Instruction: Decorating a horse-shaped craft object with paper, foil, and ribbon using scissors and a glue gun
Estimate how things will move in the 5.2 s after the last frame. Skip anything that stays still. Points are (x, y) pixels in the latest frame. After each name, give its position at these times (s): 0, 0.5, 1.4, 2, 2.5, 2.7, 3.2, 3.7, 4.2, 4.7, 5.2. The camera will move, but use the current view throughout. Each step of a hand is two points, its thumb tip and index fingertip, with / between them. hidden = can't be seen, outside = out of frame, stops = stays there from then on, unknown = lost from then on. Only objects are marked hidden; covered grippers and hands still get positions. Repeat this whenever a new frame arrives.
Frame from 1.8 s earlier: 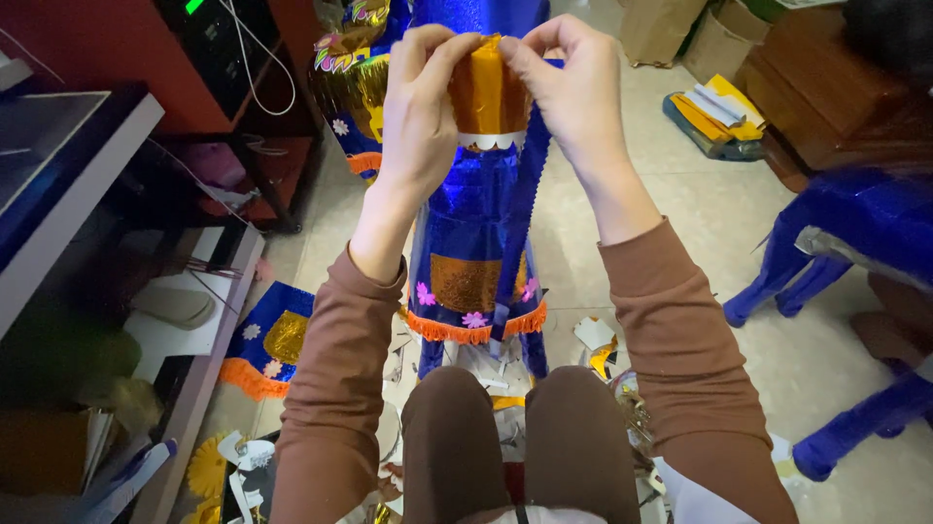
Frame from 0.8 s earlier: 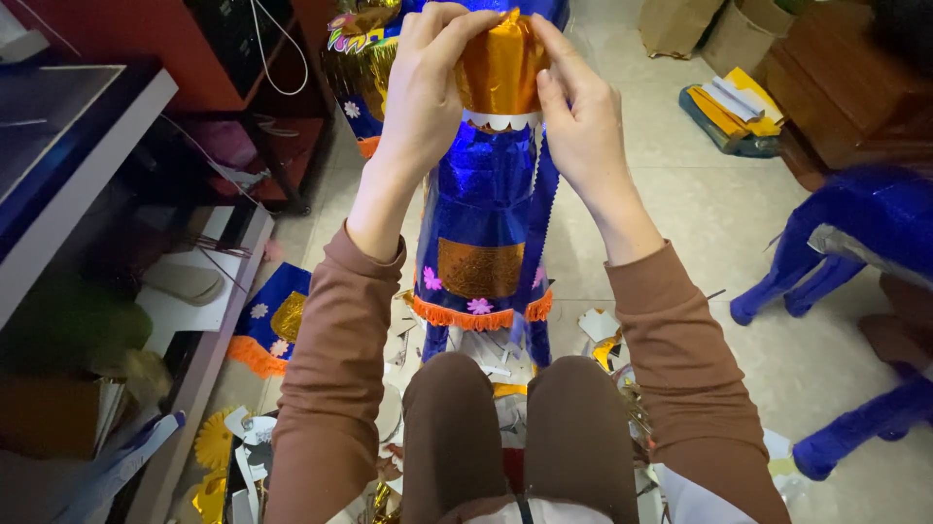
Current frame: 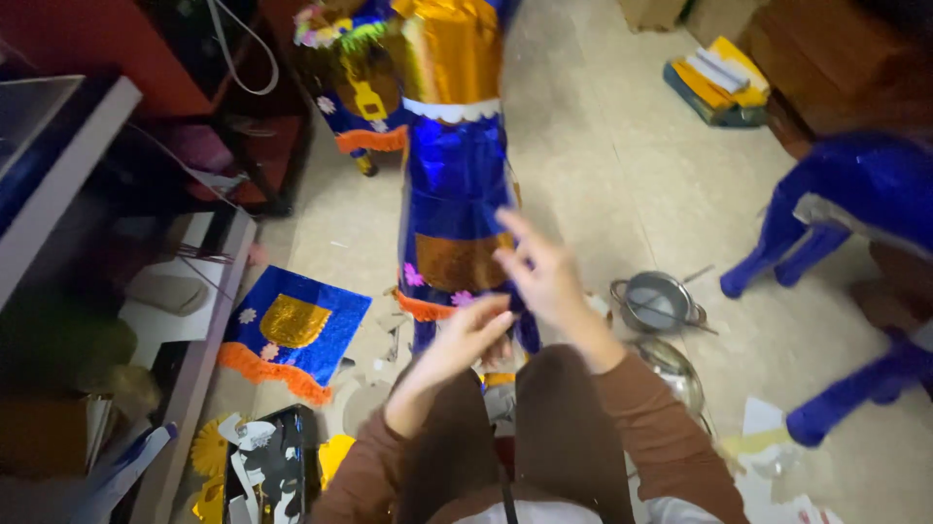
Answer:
blue foil strip with white back and zigzag edge: (515, 303) (561, 390) (579, 424) (570, 402) (559, 394) (565, 399) (547, 393) (545, 388) (545, 389) (544, 379) (546, 375)
glue gun: hidden (657, 414) (657, 414) (672, 416) (754, 404) (717, 411) (679, 395) (594, 456) (582, 454) (609, 451) (637, 454)
left hand: (503, 319)/(510, 303) (490, 345)/(490, 334) (526, 397)/(522, 385) (522, 381)/(515, 361) (524, 388)/(520, 373) (536, 396)/(528, 381) (520, 390)/(512, 377) (513, 391)/(513, 376) (508, 394)/(511, 380) (505, 387)/(506, 375) (500, 382)/(500, 370)
right hand: (500, 257)/(503, 250) (645, 442)/(635, 436) (713, 429)/(724, 424) (663, 427)/(679, 442) (710, 425)/(723, 420) (680, 444)/(681, 415) (642, 426)/(646, 397) (572, 491)/(581, 482) (558, 483)/(566, 486) (591, 487)/(590, 481) (614, 486)/(612, 483)

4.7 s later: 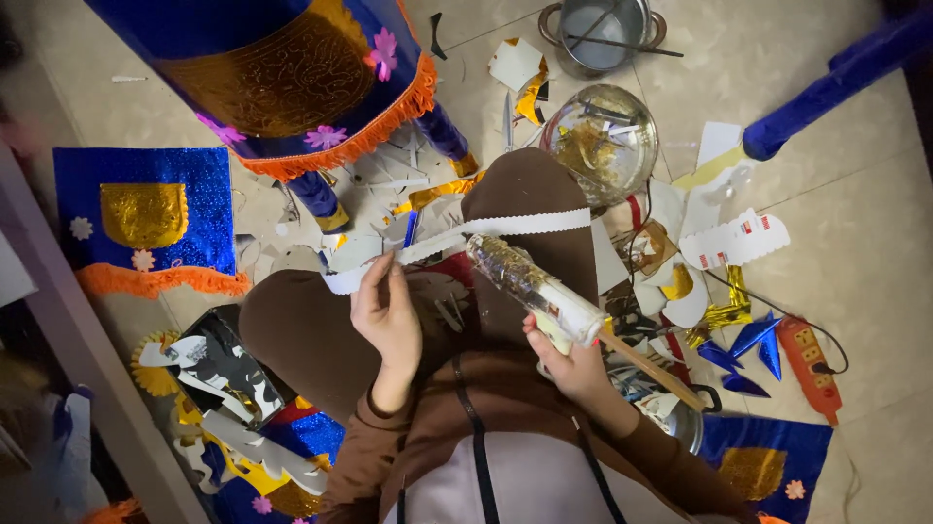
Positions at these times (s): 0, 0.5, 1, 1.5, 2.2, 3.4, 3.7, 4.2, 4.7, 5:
blue foil strip with white back and zigzag edge: (445, 239) (445, 238) (442, 232) (438, 245) (378, 259) (375, 264) (379, 269) (379, 274) (402, 260) (447, 246)
glue gun: (539, 294) (570, 290) (606, 287) (605, 246) (423, 176) (437, 246) (425, 261) (438, 243) (728, 189) (631, 193)
left hand: (399, 267)/(394, 255) (388, 271)/(381, 258) (379, 267)/(370, 253) (406, 260)/(339, 224) (439, 267)/(380, 225) (284, 212)/(268, 201) (304, 220)/(285, 206) (302, 221)/(284, 209) (229, 245)/(214, 240) (241, 250)/(230, 236)
right hand: (527, 335)/(525, 325) (549, 329)/(548, 322) (586, 324)/(580, 317) (533, 295)/(527, 277) (427, 249)/(441, 198) (426, 299)/(419, 257) (428, 315)/(432, 281) (435, 300)/(435, 275) (664, 238)/(692, 206) (596, 231)/(620, 206)

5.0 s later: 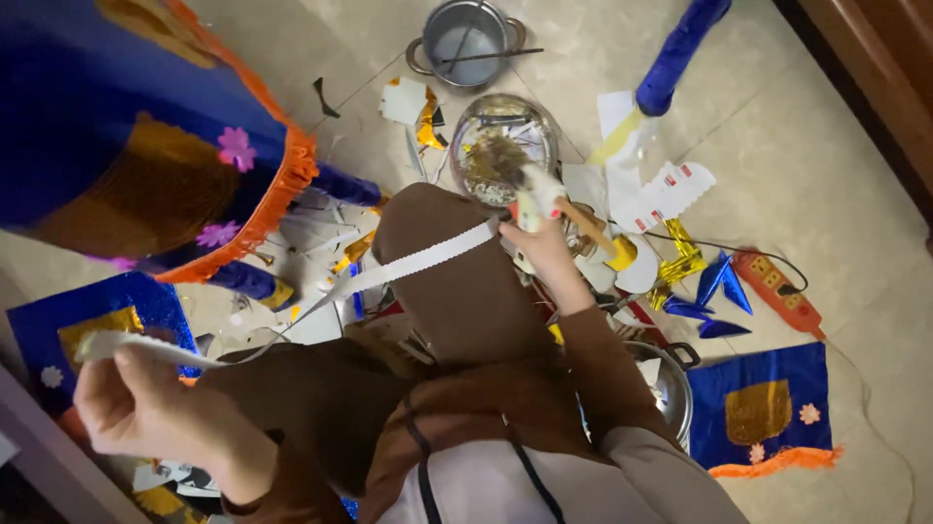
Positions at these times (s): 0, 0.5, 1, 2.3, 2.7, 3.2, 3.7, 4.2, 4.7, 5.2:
blue foil strip with white back and zigzag edge: (343, 288) (343, 283) (348, 287) (257, 272) (251, 257) (231, 262) (300, 292) (288, 353) (276, 381) (295, 420)
glue gun: (525, 182) (527, 189) (520, 137) (401, 297) (407, 268) (544, 156) (485, 187) stops
left hand: (124, 355)/(106, 346) (123, 352)/(113, 342) (222, 328)/(211, 316) (265, 309)/(257, 294) (264, 297)/(256, 286) (256, 291)/(250, 289) (293, 297)/(291, 293) (304, 351)/(298, 349) (298, 369)/(290, 366) (149, 385)/(136, 381)
right hand: (504, 226)/(522, 196) (504, 216)/(528, 210) (494, 202)/(520, 199) (462, 292)/(470, 220) (462, 276)/(469, 231) (535, 164)/(563, 167) (487, 152)/(483, 147) (281, 312)/(276, 320) (263, 352)/(263, 361) (317, 225)/(314, 237)

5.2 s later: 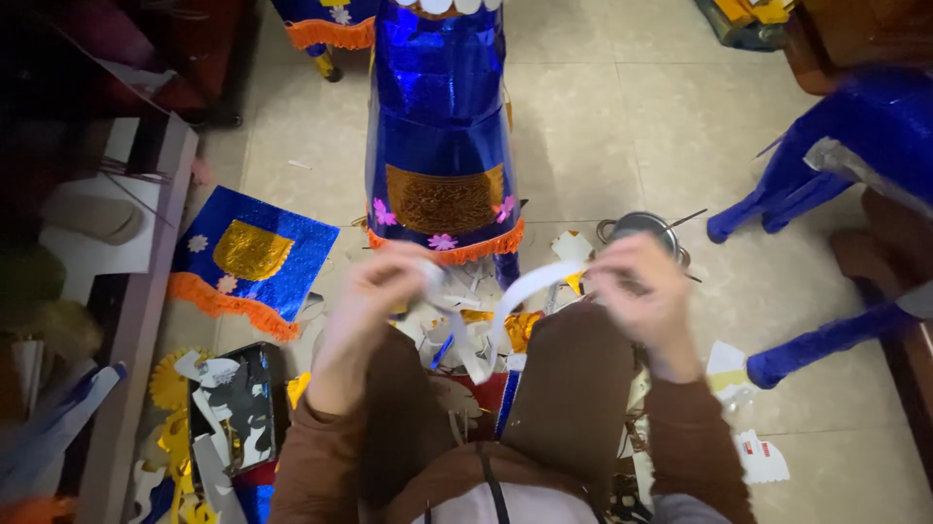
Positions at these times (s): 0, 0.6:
blue foil strip with white back and zigzag edge: (484, 367) (454, 312)
left hand: (431, 281)/(428, 273) (235, 236)/(223, 240)
right hand: (593, 267)/(590, 271) (707, 242)/(712, 234)

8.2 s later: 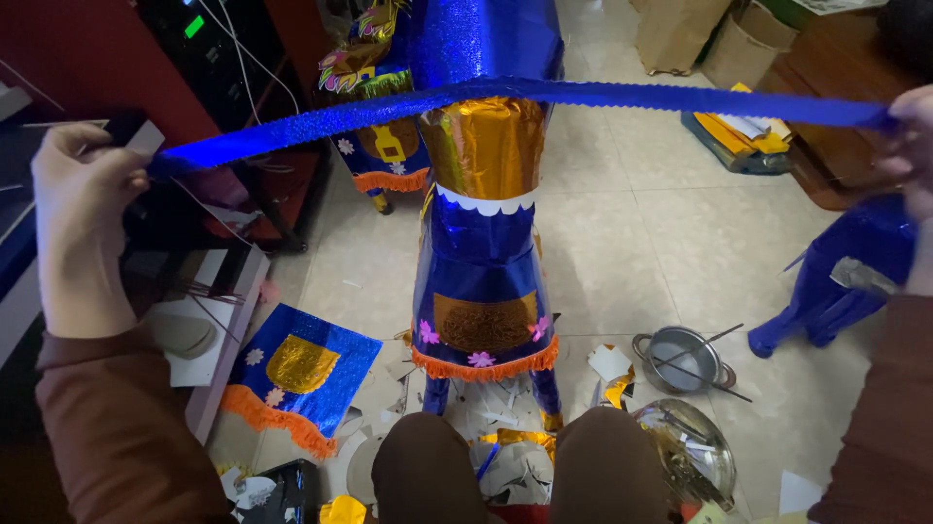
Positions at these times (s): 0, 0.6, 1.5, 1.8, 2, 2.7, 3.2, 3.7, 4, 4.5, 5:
blue foil strip with white back and zigzag edge: (503, 90) (485, 91) (474, 96) (451, 91) (438, 93) (408, 108) (395, 109) (397, 113) (402, 119) (409, 119) (369, 94)
left hand: (136, 154)/(103, 128) (240, 188)/(222, 172) (202, 161)/(173, 147) (184, 176)/(156, 159) (196, 184)/(166, 168) (245, 190)/(223, 175) (251, 199)/(231, 183) (268, 193)/(240, 184) (263, 193)/(242, 181) (248, 185)/(227, 174) (163, 132)/(131, 117)
right hand: (906, 105)/(904, 104) (750, 196)/(747, 194) (694, 216)/(689, 217) (639, 206)/(637, 202) (581, 196)/(574, 194) (540, 205)/(535, 210) (524, 203)/(521, 210) (527, 216)/(536, 219) (546, 211)/(540, 209) (607, 169)/(618, 143) (441, 199)/(412, 119)

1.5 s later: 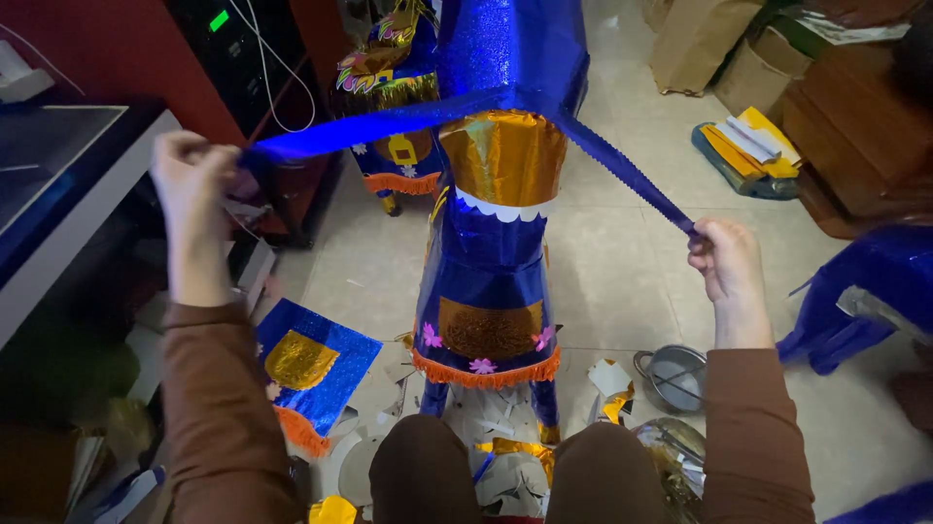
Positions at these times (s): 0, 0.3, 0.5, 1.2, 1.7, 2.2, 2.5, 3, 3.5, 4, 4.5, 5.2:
blue foil strip with white back and zigzag edge: (493, 99) (470, 94) (457, 96) (427, 109) (414, 110) (415, 114) (420, 120) (427, 120) (391, 94) (404, 102) (428, 126) (461, 136)
left hand: (227, 153)/(200, 139) (209, 167)/(183, 149) (219, 175)/(193, 158) (265, 183)/(245, 168) (270, 192)/(252, 175) (287, 187)/(261, 177) (282, 186)/(263, 174) (269, 178)/(249, 166) (192, 124)/(163, 107) (222, 148)/(197, 135) (286, 190)/(268, 176) (351, 204)/(337, 194)
right hand: (705, 225)/(700, 226) (649, 213)/(648, 210) (592, 202)/(585, 200) (551, 210)/(547, 213) (536, 207)/(533, 214) (538, 219)/(547, 223) (557, 215)/(551, 213) (620, 175)/(632, 151) (459, 196)/(435, 118) (442, 201)/(451, 97) (458, 200)/(443, 110) (452, 183)/(464, 89)

